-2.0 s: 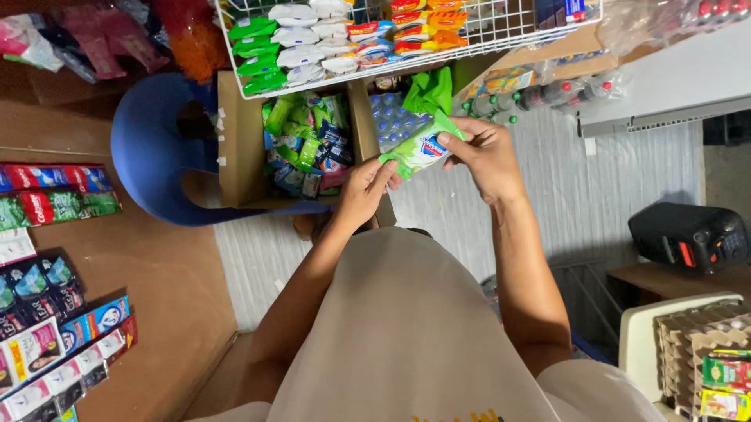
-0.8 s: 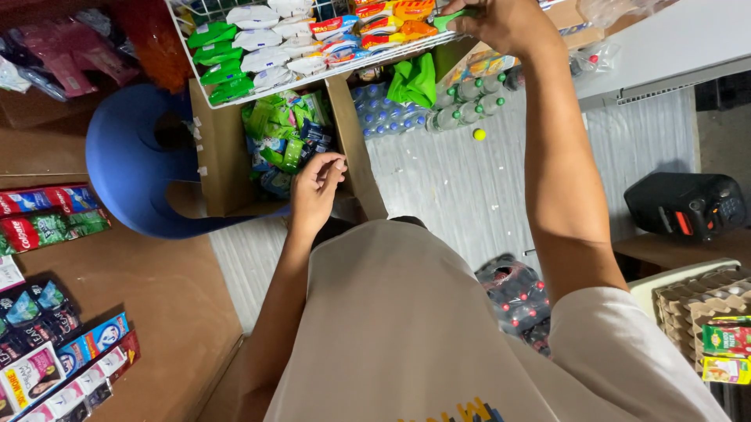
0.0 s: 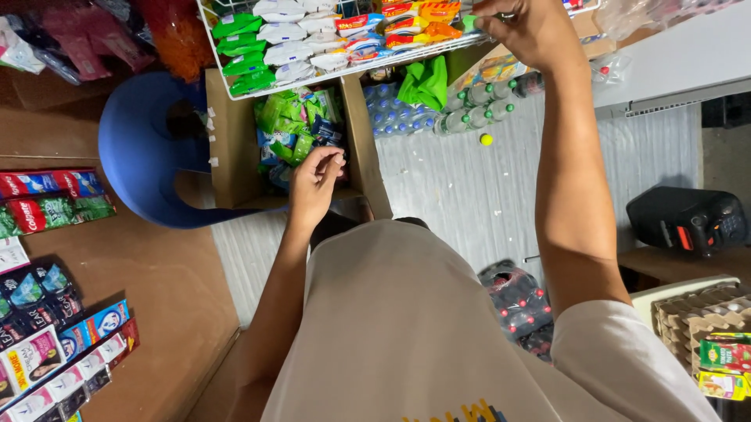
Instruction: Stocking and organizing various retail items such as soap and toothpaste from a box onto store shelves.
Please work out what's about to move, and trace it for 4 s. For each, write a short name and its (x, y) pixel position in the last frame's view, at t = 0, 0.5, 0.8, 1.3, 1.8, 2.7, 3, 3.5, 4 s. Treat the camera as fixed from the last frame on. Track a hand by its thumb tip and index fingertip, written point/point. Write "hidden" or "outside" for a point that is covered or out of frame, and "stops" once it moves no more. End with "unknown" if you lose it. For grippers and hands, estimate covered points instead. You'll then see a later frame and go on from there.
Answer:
light green Safeguard soap packet: (472, 22) (468, 23) (454, 29) stops
left hand: (340, 157)/(341, 152) (324, 152)/(325, 147) (265, 148)/(269, 146) (234, 152)/(242, 164) (295, 161)/(295, 144) (278, 163)/(288, 141) (275, 143)/(270, 121) (306, 152)/(306, 125) (295, 124)/(283, 115)
right hand: (483, 23)/(479, 14) (482, 30)/(474, 16) (471, 38)/(479, 22) (362, 132)/(359, 129) (306, 178)/(309, 168) (315, 179)/(319, 170) stops

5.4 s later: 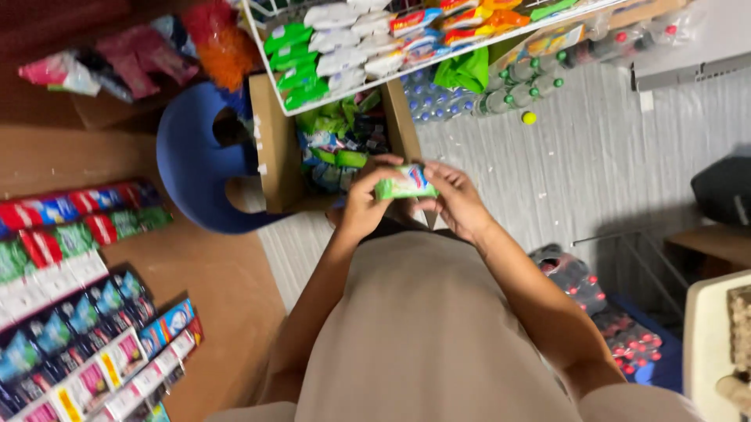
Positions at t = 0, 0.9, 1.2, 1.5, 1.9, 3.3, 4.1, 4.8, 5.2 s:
light green Safeguard soap packet: (406, 183) (462, 168) (482, 159) (563, 59) (535, 8) (527, 7) stops
left hand: (397, 192)/(401, 177) (442, 186)/(440, 184) (466, 182)/(462, 179) (462, 173)/(460, 165) (449, 180)/(445, 173) (423, 171)/(420, 165) (370, 185)/(384, 174) (334, 151)/(333, 133) (354, 103)/(353, 93)
right hand: (428, 172)/(415, 165) (532, 172)/(509, 170) (551, 162)/(531, 142) (626, 80)/(613, 66) (561, 16)/(555, 8) outside (397, 188)/(390, 162) (385, 181)/(389, 166) (386, 184)/(390, 167)

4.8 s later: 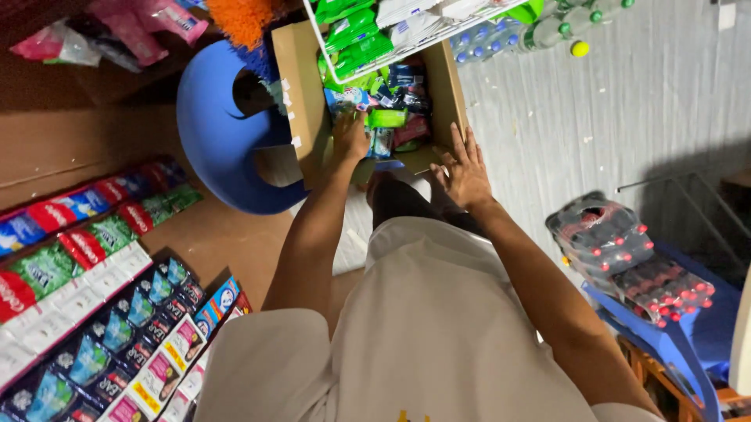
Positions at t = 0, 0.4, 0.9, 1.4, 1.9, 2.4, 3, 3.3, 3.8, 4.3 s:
light green Safeguard soap packet: hidden hidden (380, 86) (473, 198) (550, 192) (542, 200) (559, 183) (577, 183) (577, 188) (565, 193)
left hand: (367, 129)/(366, 109) (388, 70)/(386, 58) (387, 79)/(380, 69) (461, 212)/(457, 198) (509, 203)/(512, 206) (502, 198)/(497, 214) (513, 192)/(521, 198) (528, 194)/(538, 200) (530, 194)/(535, 199) (513, 185)/(521, 191)
right hand: (434, 168)/(437, 148) (436, 172)/(439, 151) (443, 174)/(442, 161) (489, 164)/(468, 152) (609, 182)/(571, 163) (594, 196)/(573, 189) (589, 207)/(586, 208) (632, 194)/(624, 190) (617, 192)/(614, 189) (597, 218)/(602, 204)

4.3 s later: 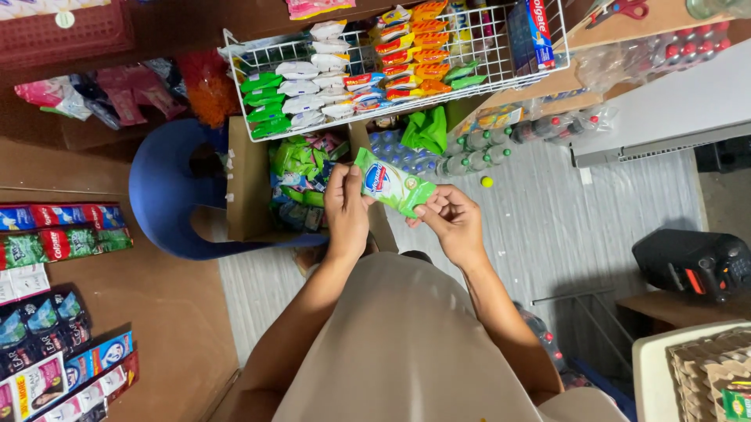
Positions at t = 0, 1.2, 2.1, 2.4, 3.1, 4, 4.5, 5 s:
light green Safeguard soap packet: (393, 184) (408, 192) (456, 63) (449, 65) (453, 65) (450, 51) hidden hidden
left hand: (353, 170)/(363, 179) (421, 200)/(403, 174) (362, 191)/(357, 185) (362, 193)/(355, 186) (359, 193)/(354, 186) (294, 186)/(300, 188) (277, 184)/(271, 169) (290, 176)/(291, 153)
right hand: (419, 208)/(422, 197) (420, 213)/(411, 157) (462, 68)/(455, 52) (459, 67)/(449, 55) (456, 66)/(473, 36) (436, 124)/(433, 116) (341, 208)/(338, 180) (339, 205)/(346, 189)

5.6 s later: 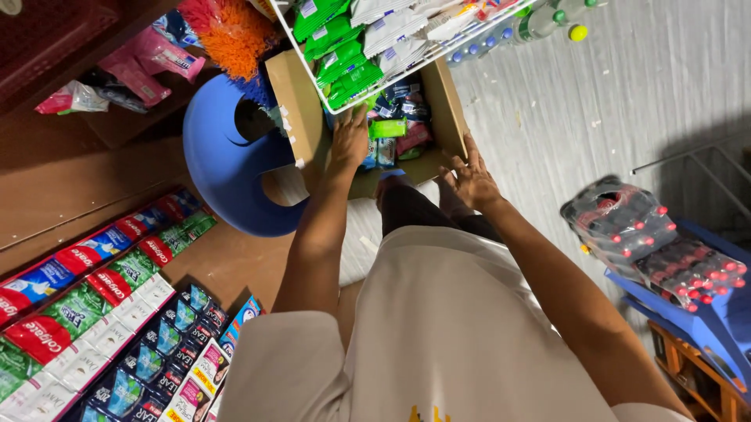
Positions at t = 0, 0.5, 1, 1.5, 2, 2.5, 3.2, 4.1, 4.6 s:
light green Safeguard soap packet: hidden hidden hidden hidden hidden (373, 148) (407, 144) (495, 181) (598, 199)
left hand: (361, 129)/(363, 112) (362, 131)/(358, 116) (365, 124)/(356, 111) (364, 150)/(350, 146) (393, 158)/(385, 146) (380, 149)/(368, 138) (407, 148)/(406, 143) (469, 168)/(468, 167) (591, 212)/(598, 192)
right hand: (443, 174)/(443, 153) (446, 172)/(447, 149) (446, 170)/(449, 148) (450, 174)/(451, 149) (450, 172)/(451, 150) (448, 170)/(449, 148) (446, 176)/(446, 152) (511, 200)/(501, 189) (600, 210)/(601, 178)

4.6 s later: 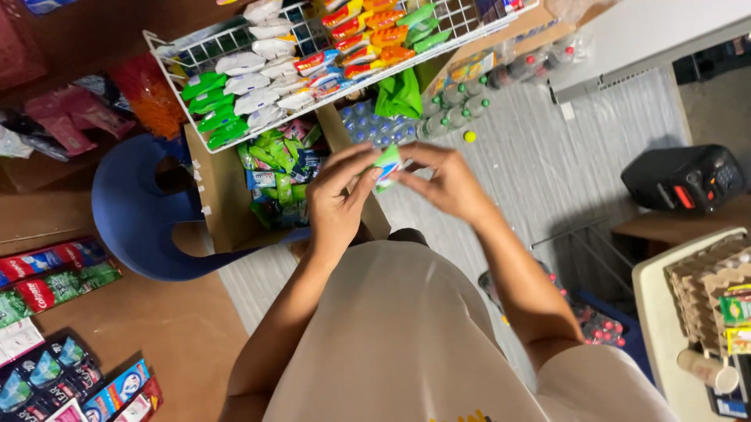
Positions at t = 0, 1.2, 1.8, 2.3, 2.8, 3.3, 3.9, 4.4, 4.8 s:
light green Safeguard soap packet: (386, 165) (409, 2) outside hidden hidden hidden hidden hidden hidden
left hand: (375, 170)/(373, 152) (328, 188)/(326, 175) (281, 196)/(287, 196) (215, 192)/(213, 188) (261, 182)/(253, 170) (269, 187)/(267, 167) (254, 174)/(245, 147) (261, 190)/(259, 177) (228, 155)/(220, 138)
right hand: (394, 178)/(390, 152) outside/(440, 4) (424, 4)/outside (307, 195)/(305, 172) (321, 191)/(328, 172) (315, 184)/(319, 168) (317, 187)/(322, 170) (320, 190)/(323, 172) (325, 189)/(330, 168)

